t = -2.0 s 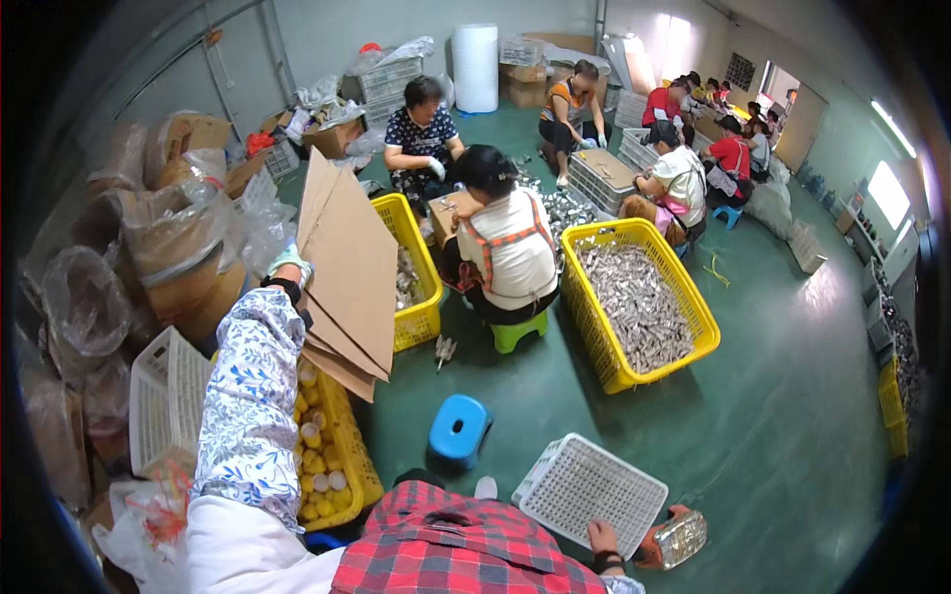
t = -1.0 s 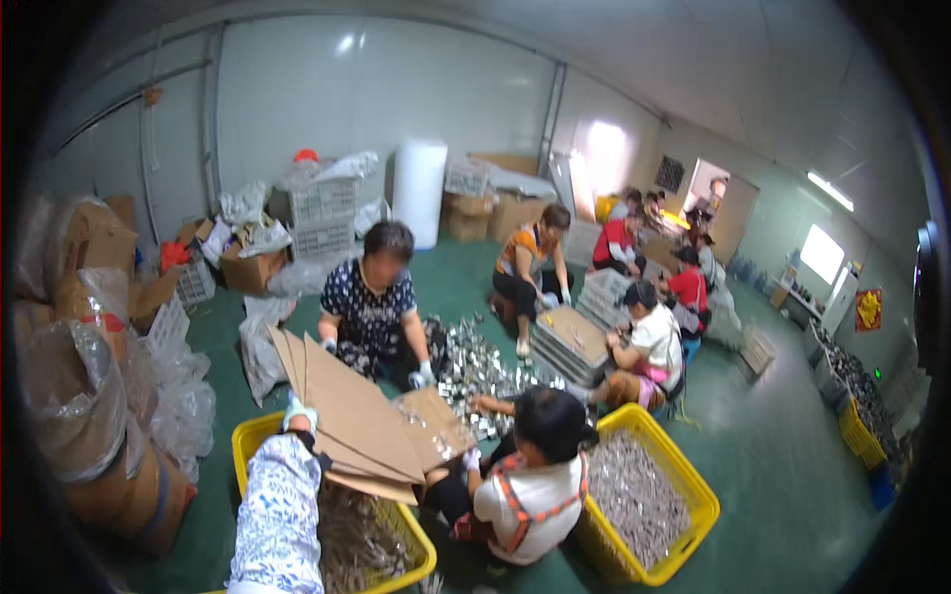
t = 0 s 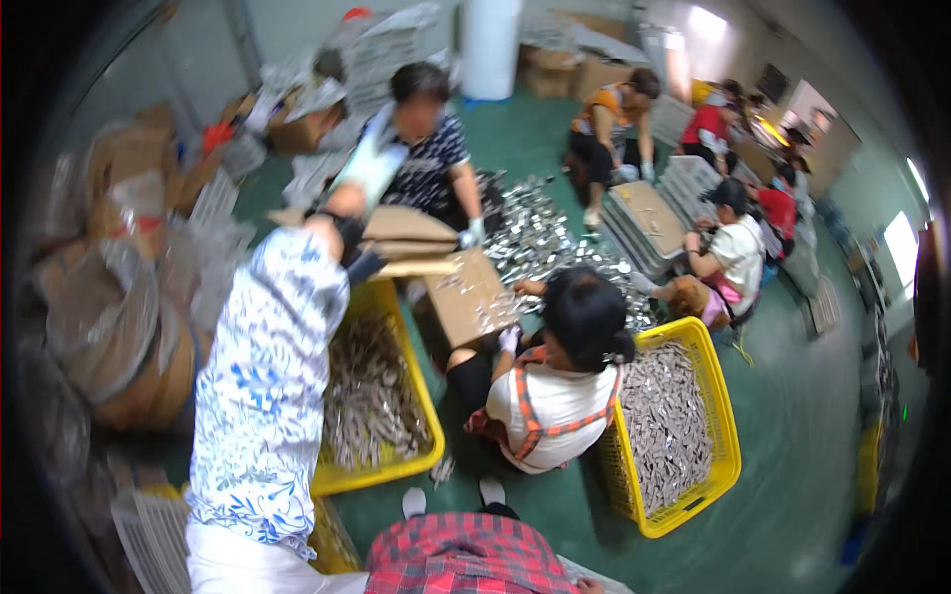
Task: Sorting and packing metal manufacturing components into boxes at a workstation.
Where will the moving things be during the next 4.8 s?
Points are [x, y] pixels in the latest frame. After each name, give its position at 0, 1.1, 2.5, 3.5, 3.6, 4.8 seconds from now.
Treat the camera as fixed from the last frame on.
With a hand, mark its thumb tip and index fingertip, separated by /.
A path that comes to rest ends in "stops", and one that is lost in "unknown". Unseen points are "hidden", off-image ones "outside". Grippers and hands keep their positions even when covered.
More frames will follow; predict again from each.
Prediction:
stack of flat cardboard sheets: [398, 238] [291, 289] stops
left hand: [403, 149]/[388, 106] [323, 589]/[322, 584] [225, 516]/[231, 515] [108, 341]/[102, 323] [106, 341]/[101, 324] [98, 339]/[94, 325]
right hand: [564, 581]/[571, 575] [437, 527]/[439, 518] [489, 528]/[491, 526] [318, 444]/[330, 440] [314, 439]/[330, 436] [169, 309]/[182, 323]

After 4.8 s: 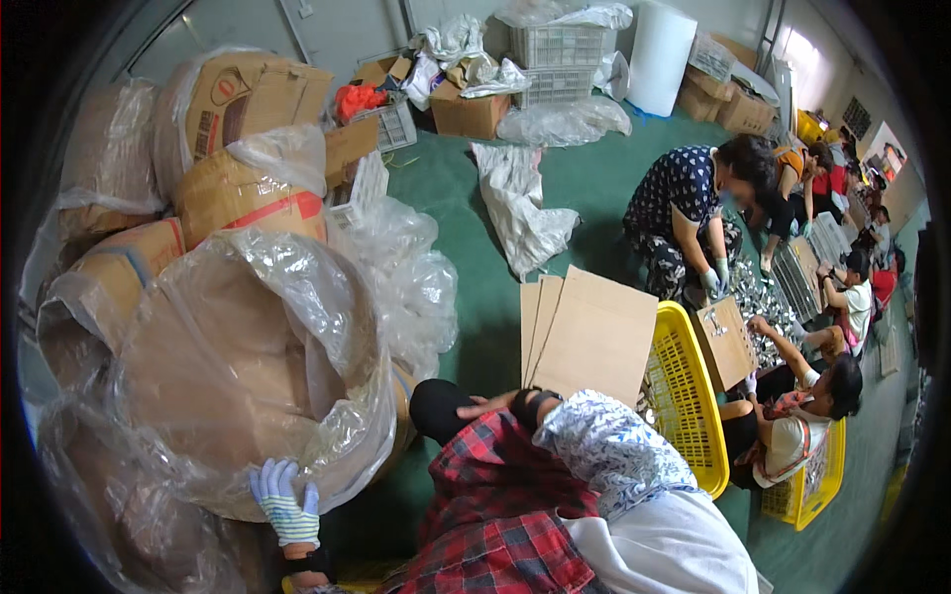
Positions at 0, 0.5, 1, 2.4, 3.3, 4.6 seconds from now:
left hand: [309, 492]/[289, 468] [300, 317]/[303, 280] [405, 193]/[416, 188] [534, 132]/[540, 137] [594, 135]/[600, 147] [602, 151]/[603, 160]
right hand: [462, 405]/[469, 417] [515, 373]/[522, 379] [506, 320]/[510, 330] [565, 233]/[559, 246] [591, 204]/[579, 212] [601, 235]/[594, 242]

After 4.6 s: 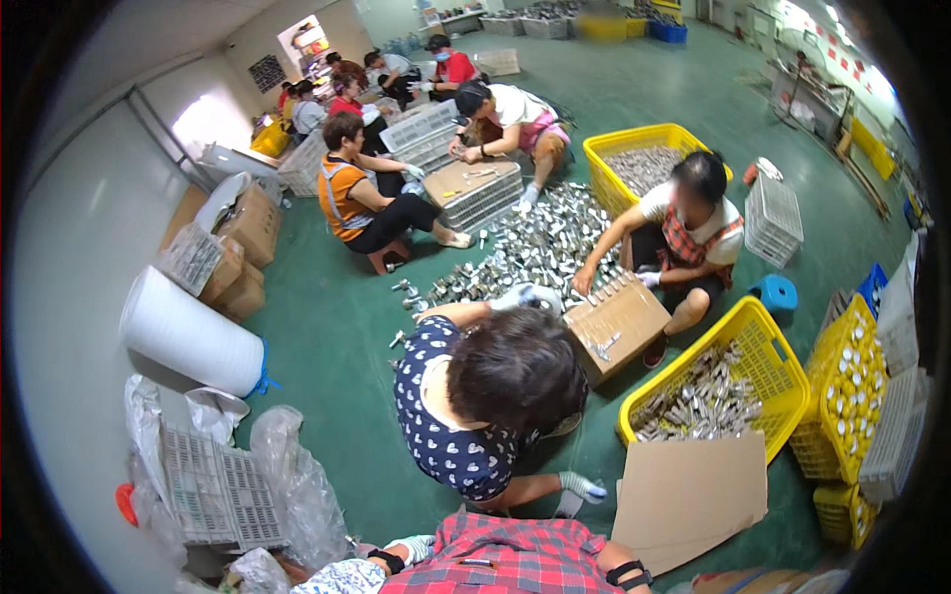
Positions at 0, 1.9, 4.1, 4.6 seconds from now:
left hand: [434, 552]/[437, 541] [419, 527]/[420, 525] [528, 299]/[533, 302] [535, 306]/[536, 309]
right hand: [596, 552]/[599, 553] [566, 575]/[578, 575] [534, 418]/[533, 426] [541, 400]/[543, 403]

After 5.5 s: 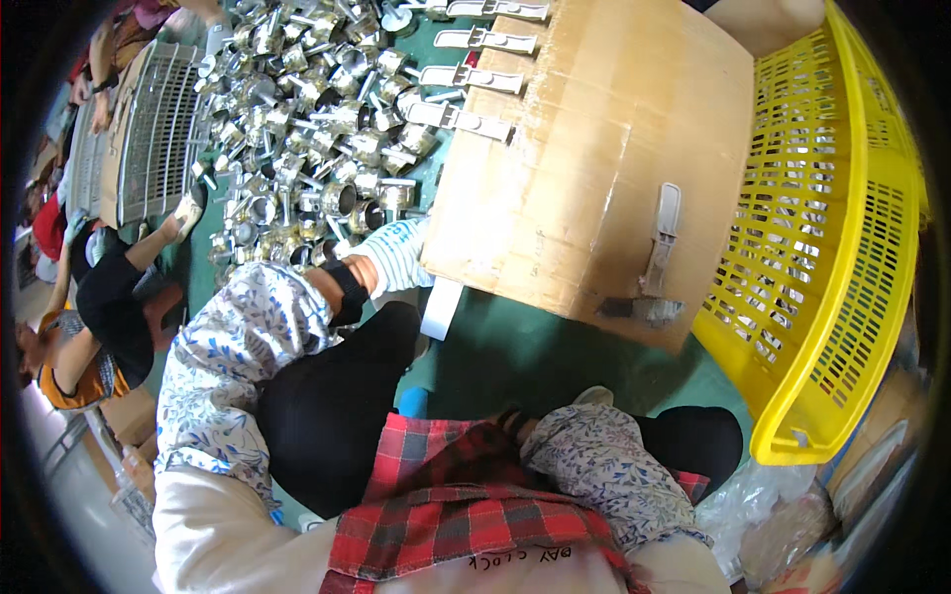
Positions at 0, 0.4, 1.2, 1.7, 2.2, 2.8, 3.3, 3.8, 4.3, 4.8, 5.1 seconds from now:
roll of white tape: [441, 307] [471, 322] [464, 372] [451, 364] [445, 330] [454, 329] [459, 319] [465, 322] [450, 313] [440, 394] [446, 372]
small knife blade with taped handle: [640, 309] [640, 309] [640, 309] [640, 309] [621, 308] [633, 276] [655, 311] [638, 277] [608, 269] [529, 217] [553, 231]
left hand: [444, 267]/[452, 242] [466, 296]/[469, 246] [472, 306]/[479, 263] [475, 300]/[491, 266] [434, 260]/[456, 246] [473, 284]/[498, 257] [462, 268]/[498, 252] [466, 265]/[486, 259] [452, 251]/[467, 250] [499, 324]/[516, 304] [540, 306]/[560, 290]
right hand: [489, 439]/[492, 437] [494, 412]/[499, 411] [464, 327]/[469, 318] [466, 357]/[475, 345] [640, 321]/[630, 291] [657, 293]/[651, 282] [644, 347]/[643, 319] [641, 295]/[636, 275] [616, 292]/[619, 267] [592, 247]/[597, 233] [612, 230]/[620, 224]

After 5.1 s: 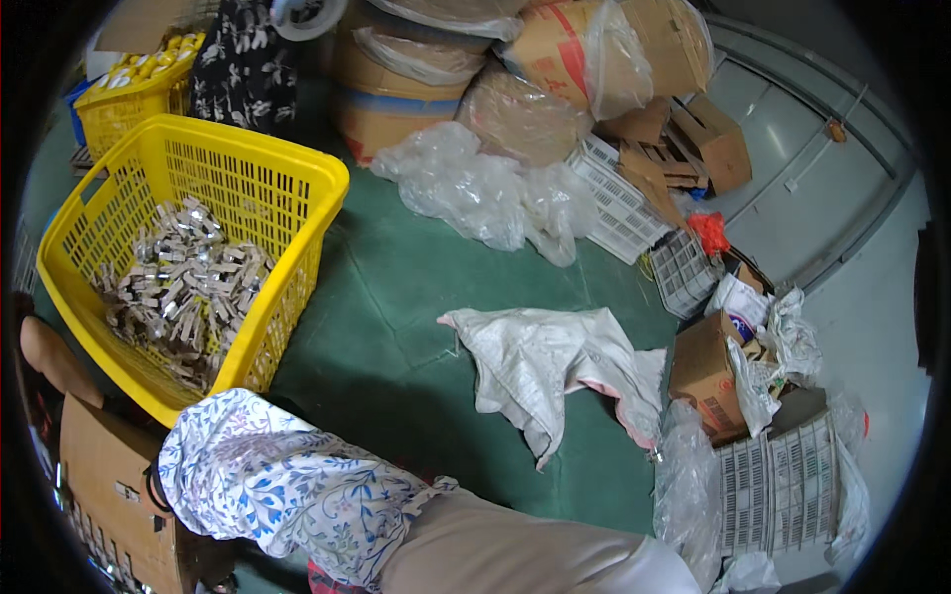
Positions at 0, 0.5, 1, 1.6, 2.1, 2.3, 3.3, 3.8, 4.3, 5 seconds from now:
roll of white tape: outside outside [248, 591] [250, 588] [250, 587] [249, 589] [253, 589] outside outside outside
small knife blade with taped handle: [180, 541] [182, 522] [185, 500] stops
left hand: [222, 552]/[211, 538] [226, 533]/[216, 515] [239, 593]/[224, 579] [237, 579]/[223, 568] [236, 580]/[222, 568] [240, 583]/[223, 571] [242, 581]/[224, 570] [241, 585]/[227, 575] [243, 587]/[230, 578] [243, 590]/[235, 587]
right hand: [169, 508]/[169, 499] [167, 479]/[169, 471] [189, 506]/[187, 499] stops

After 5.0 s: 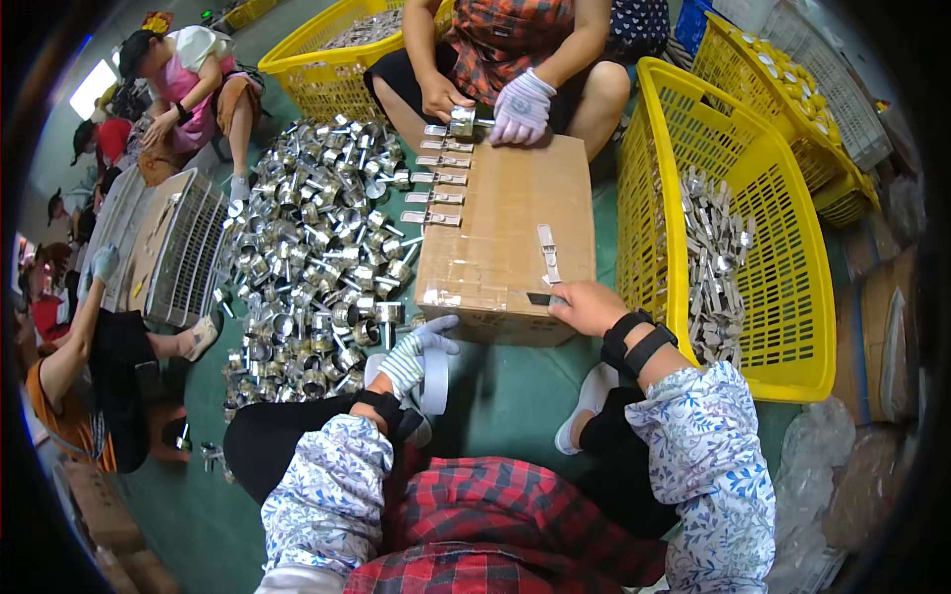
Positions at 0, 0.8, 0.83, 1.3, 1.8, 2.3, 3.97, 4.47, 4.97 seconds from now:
roll of white tape: [434, 380] [437, 377] [436, 377] [436, 375] [440, 373] [438, 369] [455, 363] [438, 376] [436, 377]
small knife blade with taped handle: [544, 300] [545, 300] [545, 300] [549, 249] [565, 238] [569, 239] [507, 309] [512, 280] [499, 317]
flat metal clip: [548, 252] [548, 252] [548, 252] [547, 240] [557, 228] [558, 229] [560, 238] stops
left hand: [448, 361]/[453, 354] [447, 359]/[455, 350] [447, 358]/[455, 350] [448, 358]/[454, 347] [450, 356]/[456, 342] [447, 348]/[453, 339] [445, 362]/[464, 336] [451, 360]/[456, 349] [451, 358]/[455, 347]
right hand: [553, 309]/[555, 302] [556, 309]/[559, 303] [556, 309]/[559, 303] [549, 274]/[562, 262] [576, 251]/[577, 243] [574, 256]/[579, 247] [512, 312]/[514, 305] [519, 296]/[523, 285] [507, 314]/[511, 305]

